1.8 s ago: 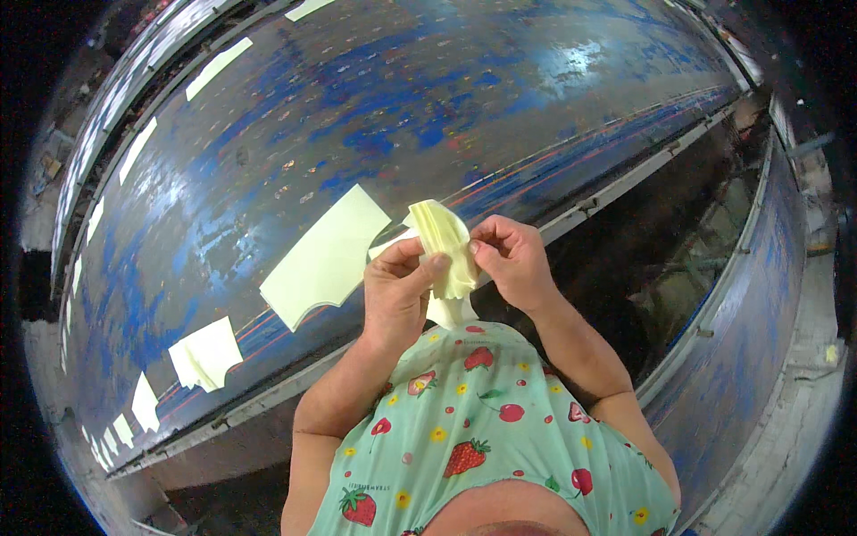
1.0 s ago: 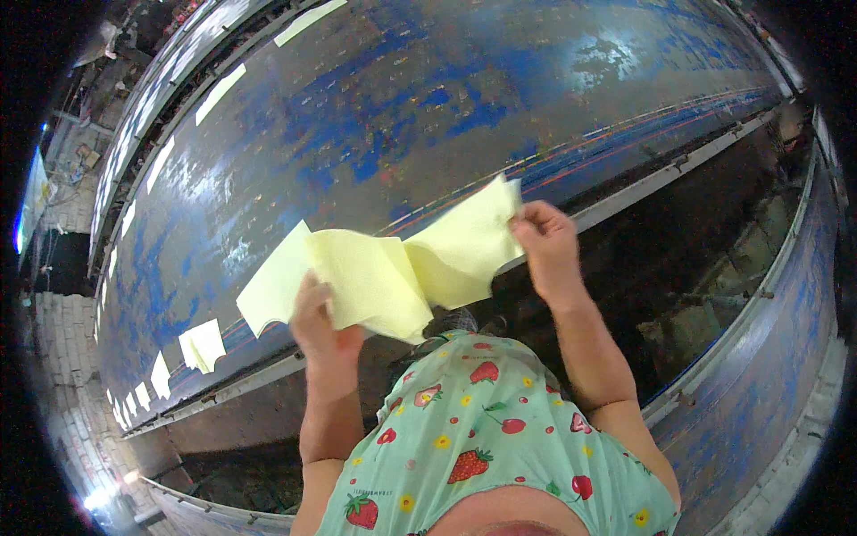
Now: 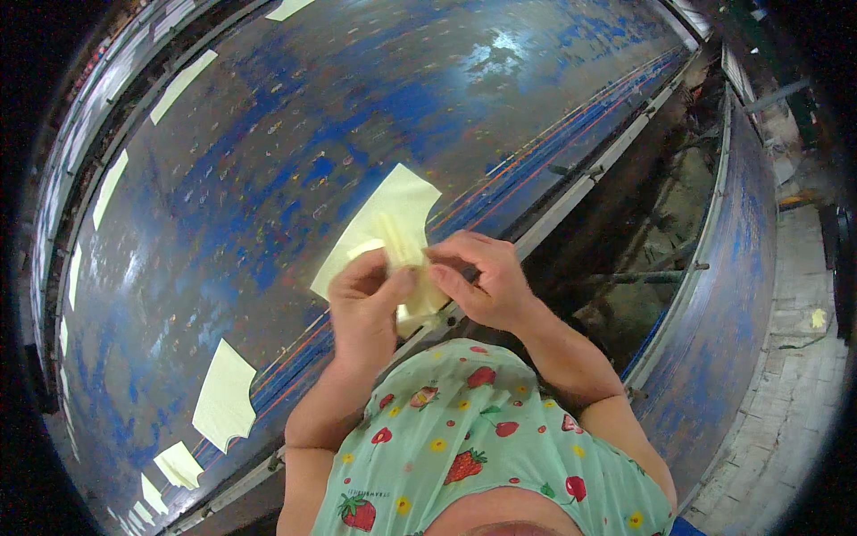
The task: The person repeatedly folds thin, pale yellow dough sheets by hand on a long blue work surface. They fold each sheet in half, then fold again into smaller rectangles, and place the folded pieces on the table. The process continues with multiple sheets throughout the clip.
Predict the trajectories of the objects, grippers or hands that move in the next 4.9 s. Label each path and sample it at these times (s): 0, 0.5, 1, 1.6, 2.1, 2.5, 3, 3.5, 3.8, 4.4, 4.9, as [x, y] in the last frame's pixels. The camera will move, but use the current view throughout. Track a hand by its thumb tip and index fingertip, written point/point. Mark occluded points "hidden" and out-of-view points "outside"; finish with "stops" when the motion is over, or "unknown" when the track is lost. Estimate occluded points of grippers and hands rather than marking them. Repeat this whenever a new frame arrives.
stack of pale yellow sheets: [406, 268] [575, 237] [620, 197] [617, 135] [579, 124] [467, 135] [518, 129] [646, 116] [671, 125] [661, 114] [625, 66]
pale yellow cut sheet: hidden hidden hidden hidden [568, 149] [606, 91] [535, 121] stops
pale yellow cut sheet: hidden hidden hidden hidden hidden hidden hidden hidden hidden [627, 137] [636, 55]
left hand: [409, 275]/[406, 253] [578, 239]/[573, 221] [617, 195]/[609, 177] [613, 136]/[609, 126] [570, 118]/[567, 112] [449, 156]/[448, 121] [519, 117]/[507, 97] [647, 119]/[640, 109] [673, 127]/[668, 116] [657, 110]/[652, 99] [626, 68]/[616, 55]
right hand: [435, 271]/[434, 260] [590, 238]/[588, 235] [630, 195]/[629, 177] [627, 132]/[627, 136] [600, 131]/[605, 131] [629, 74]/[627, 62] [558, 157]/[546, 154] [655, 120]/[649, 118] [674, 127]/[672, 128] [666, 114]/[663, 115] [661, 50]/[660, 45]

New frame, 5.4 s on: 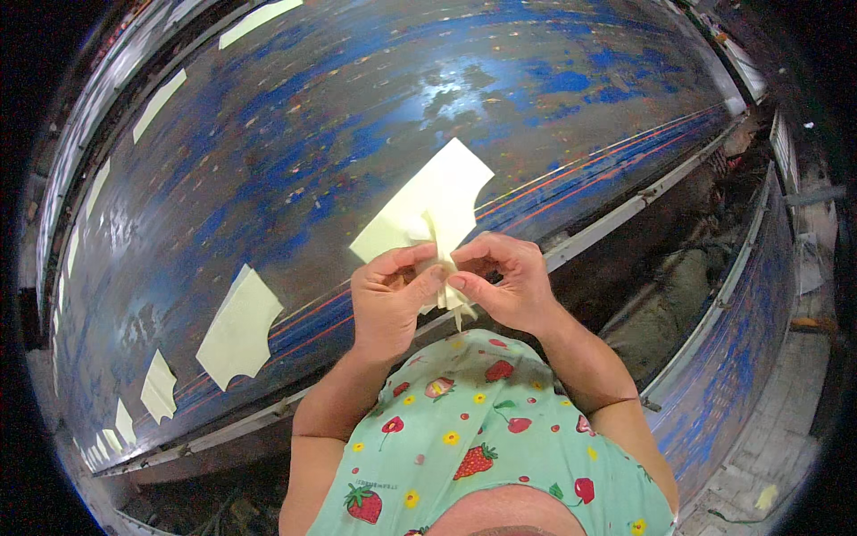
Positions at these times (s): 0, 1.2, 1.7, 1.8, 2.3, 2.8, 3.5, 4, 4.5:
stack of pale yellow sheets: [445, 275] [650, 214] [646, 165] [646, 163] [656, 160] [664, 166] [655, 163] stops
left hand: [438, 275]/[433, 248] [647, 215]/[649, 206] [635, 155]/[632, 157] [635, 158]/[632, 157] [654, 165]/[649, 162] [668, 174]/[664, 170] [656, 172]/[652, 169] [649, 168]/[647, 169] [653, 179]/[650, 176]
right hand: [457, 272]/[456, 263] [655, 219]/[655, 219] [659, 161]/[659, 163] [657, 154]/[656, 150] [664, 162]/[664, 155] [673, 171]/[673, 164] [663, 167]/[666, 161] [657, 163]/[658, 159] [663, 171]/[663, 167]

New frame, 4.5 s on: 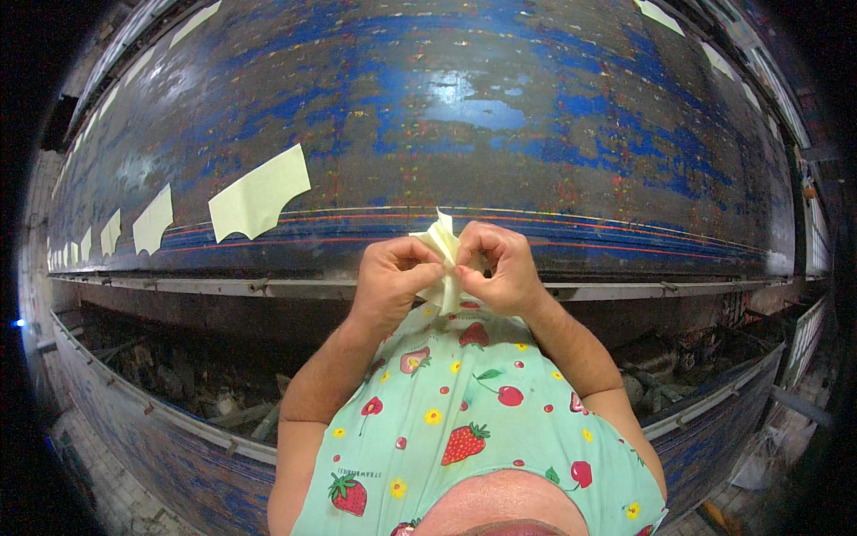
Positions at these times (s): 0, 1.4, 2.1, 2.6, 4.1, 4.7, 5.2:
stack of pale yellow sheets: [442, 259] [341, 246] [384, 332] [325, 307] [172, 370] [110, 344] [97, 351]
left hand: [437, 272]/[436, 266] [297, 255]/[281, 225] outside [293, 352]/[281, 354] [160, 385]/[163, 384] [98, 365]/[96, 366] [93, 370]/[94, 371]
right hand: [457, 270]/[465, 266] outside/[403, 472] outside outside/[366, 492] [186, 357]/[186, 351] [116, 315]/[118, 315] [93, 335]/[95, 334]

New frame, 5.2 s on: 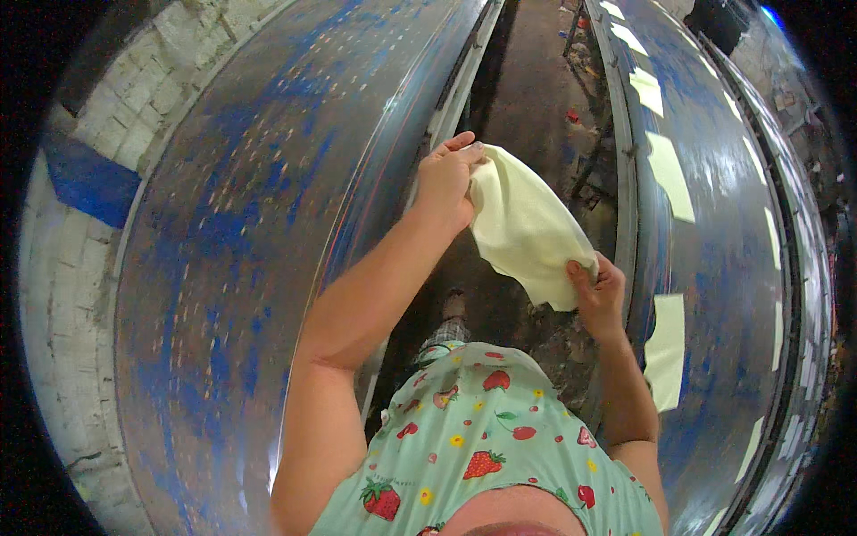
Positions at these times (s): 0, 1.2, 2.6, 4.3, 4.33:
stack of pale yellow sheets: [525, 228] [549, 22] outside outside outside
left hand: [479, 145]/[473, 136] [532, 5]/[532, 9] outside outside outside
right hand: [569, 263]/[567, 255] [570, 14]/[566, 16] outside outside outside

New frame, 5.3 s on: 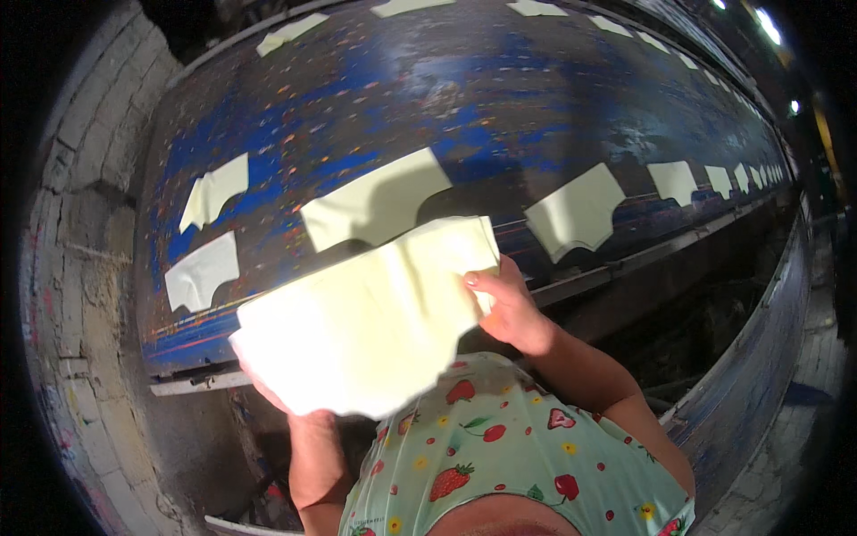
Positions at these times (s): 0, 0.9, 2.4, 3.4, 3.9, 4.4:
stack of pale yellow sheets: [368, 319] [685, 333] [761, 260] [784, 223] [787, 208] [790, 200]
left hand: [277, 342]/[307, 298] [671, 290]/[661, 294] [768, 236]/[762, 245] [787, 212]/[784, 220] [789, 197]/[787, 205] [792, 192]/[791, 199]
right hand: [471, 280]/[450, 250] [706, 359]/[704, 347] [766, 339]/[774, 340] [770, 324]/[777, 329] [783, 281]/[788, 285] [786, 286]/[791, 291]

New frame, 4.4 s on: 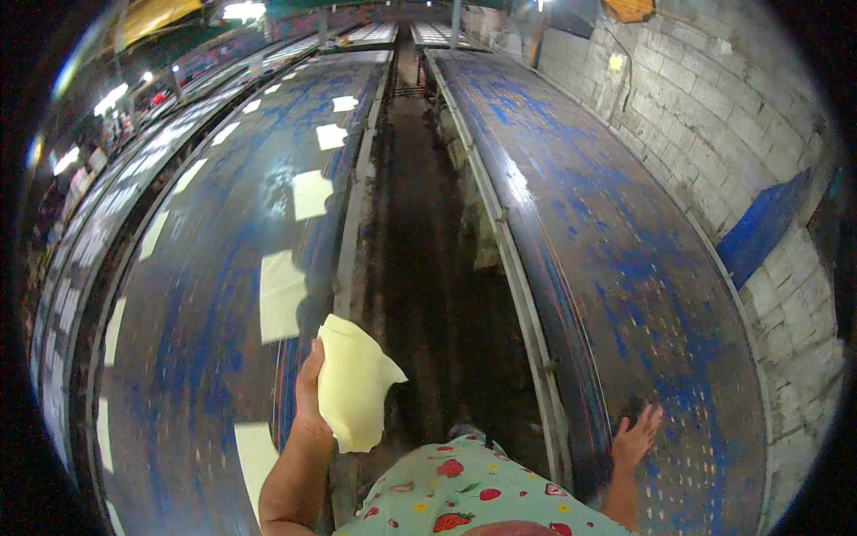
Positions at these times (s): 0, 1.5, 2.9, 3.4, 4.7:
stack of pale yellow sheets: [354, 382] [377, 87] [363, 73] [367, 85] [367, 90]
left hand: [312, 341]/[350, 337] [364, 80]/[374, 81] [365, 72]/[362, 75] [367, 87]/[363, 89] [366, 94]/[364, 96]
right hand: [628, 422]/[652, 407] [503, 125]/[508, 121] [366, 71]/[367, 70] [363, 81]/[360, 82] [368, 90]/[367, 90]

